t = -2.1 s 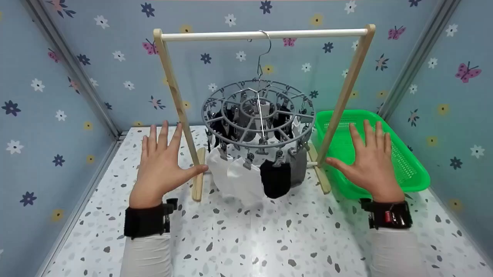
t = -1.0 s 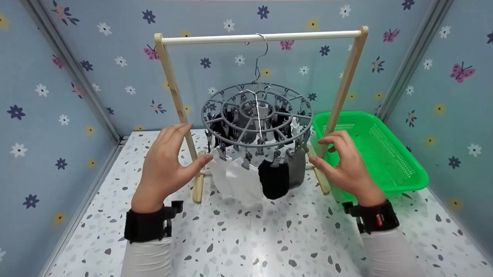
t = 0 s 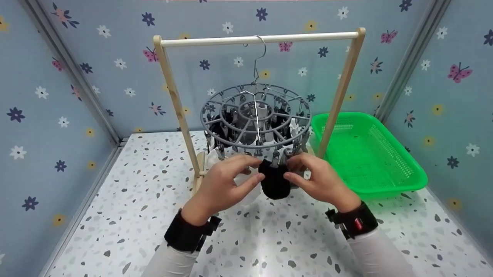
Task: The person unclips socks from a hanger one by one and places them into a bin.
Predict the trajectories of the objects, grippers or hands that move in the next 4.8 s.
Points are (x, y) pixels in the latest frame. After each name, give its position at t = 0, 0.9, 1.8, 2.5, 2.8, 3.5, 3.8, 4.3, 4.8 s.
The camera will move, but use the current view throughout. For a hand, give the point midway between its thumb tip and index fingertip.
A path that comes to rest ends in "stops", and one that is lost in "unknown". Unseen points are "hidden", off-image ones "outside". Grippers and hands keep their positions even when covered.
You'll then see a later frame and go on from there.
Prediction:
black sock: (274, 180) (270, 178) (266, 191) (267, 194) (270, 195) (275, 197) (279, 198) (301, 192) (331, 175)
left hand: (256, 166) (262, 161) stops
right hand: (281, 168) (262, 177) (259, 186) (260, 185) (262, 185) (270, 189) (276, 191) (294, 184) (323, 165)

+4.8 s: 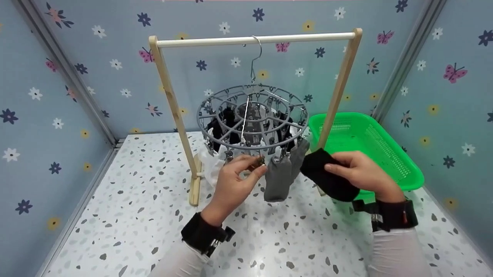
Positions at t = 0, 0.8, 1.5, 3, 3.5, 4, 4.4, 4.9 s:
black sock: (328, 175) (350, 158) (349, 166) (346, 174) stops
gray sock: (277, 178) (277, 178) (277, 178) (277, 178) (277, 178) (277, 178) (256, 187) (258, 189)
left hand: (259, 160) (241, 149) (241, 145) (242, 145) (233, 141) (229, 144) (240, 152) (246, 154)
right hand: (320, 166) (346, 146) (345, 148) (335, 144) (314, 148) (276, 174) (258, 179) (256, 185)

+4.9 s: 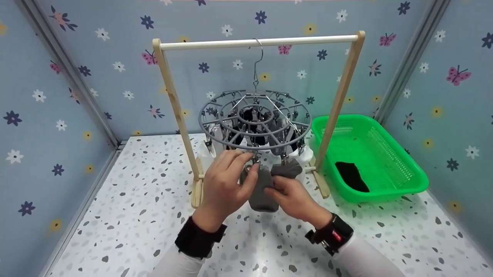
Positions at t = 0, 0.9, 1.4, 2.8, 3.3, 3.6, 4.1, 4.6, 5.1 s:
gray sock: (263, 190) (260, 195) (262, 198) (266, 200) (268, 203) (276, 207) (287, 198) (302, 190) (332, 164)
left hand: (249, 156) (255, 156) (257, 158) (259, 159) (258, 160) (257, 159) (252, 156) (238, 150) (235, 142)
right hand: (259, 187) (258, 193) (256, 191) (262, 193) (268, 195) (275, 196) (291, 186) (304, 177) (331, 144)

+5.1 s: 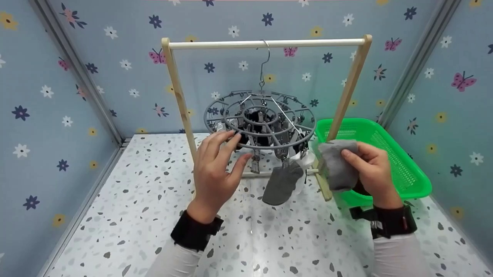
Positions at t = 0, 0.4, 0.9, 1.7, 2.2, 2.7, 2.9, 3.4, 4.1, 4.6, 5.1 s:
gray sock: (339, 165) (356, 159) (356, 167) (353, 177) stops
gray sock: (282, 184) (282, 184) (282, 184) (282, 184) (282, 184) (282, 184) (282, 184) (282, 184) (269, 187) (267, 191) (266, 193)
left hand: (241, 142) (241, 143) (243, 144) (243, 145) (241, 143) (235, 139) (234, 139) (240, 150) (259, 160) (264, 159) (264, 160)
right hand: (335, 147) (355, 143) (354, 150) (351, 161) (340, 150) (313, 159) (299, 170) (275, 179) (262, 182) (263, 187) (259, 187)

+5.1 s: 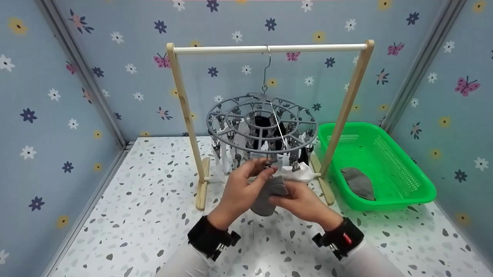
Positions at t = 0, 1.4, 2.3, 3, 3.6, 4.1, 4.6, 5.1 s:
gray sock: (267, 195) (271, 199) (274, 202) (279, 205) (285, 202) (295, 196) (324, 180) (361, 160)
left hand: (266, 163) (264, 164) (263, 163) (265, 162) (247, 154) (247, 149) stops
right hand: (261, 190) (264, 195) (265, 196) (271, 200) (279, 198) (288, 191) (316, 169) (353, 143)

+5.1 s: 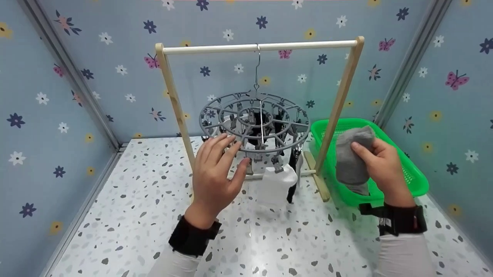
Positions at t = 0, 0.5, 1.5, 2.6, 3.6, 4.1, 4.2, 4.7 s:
gray sock: (353, 156) (356, 166) (348, 171) stops
white sock: (276, 185) (276, 185) (276, 185) (276, 185) (259, 194) (260, 196) (261, 197) (264, 195)
left hand: (239, 147) (239, 147) (237, 147) (241, 154) (253, 161) (256, 162) (256, 164) (260, 166)
right hand: (346, 140) (353, 147) (341, 148) (276, 187) (259, 188) stops

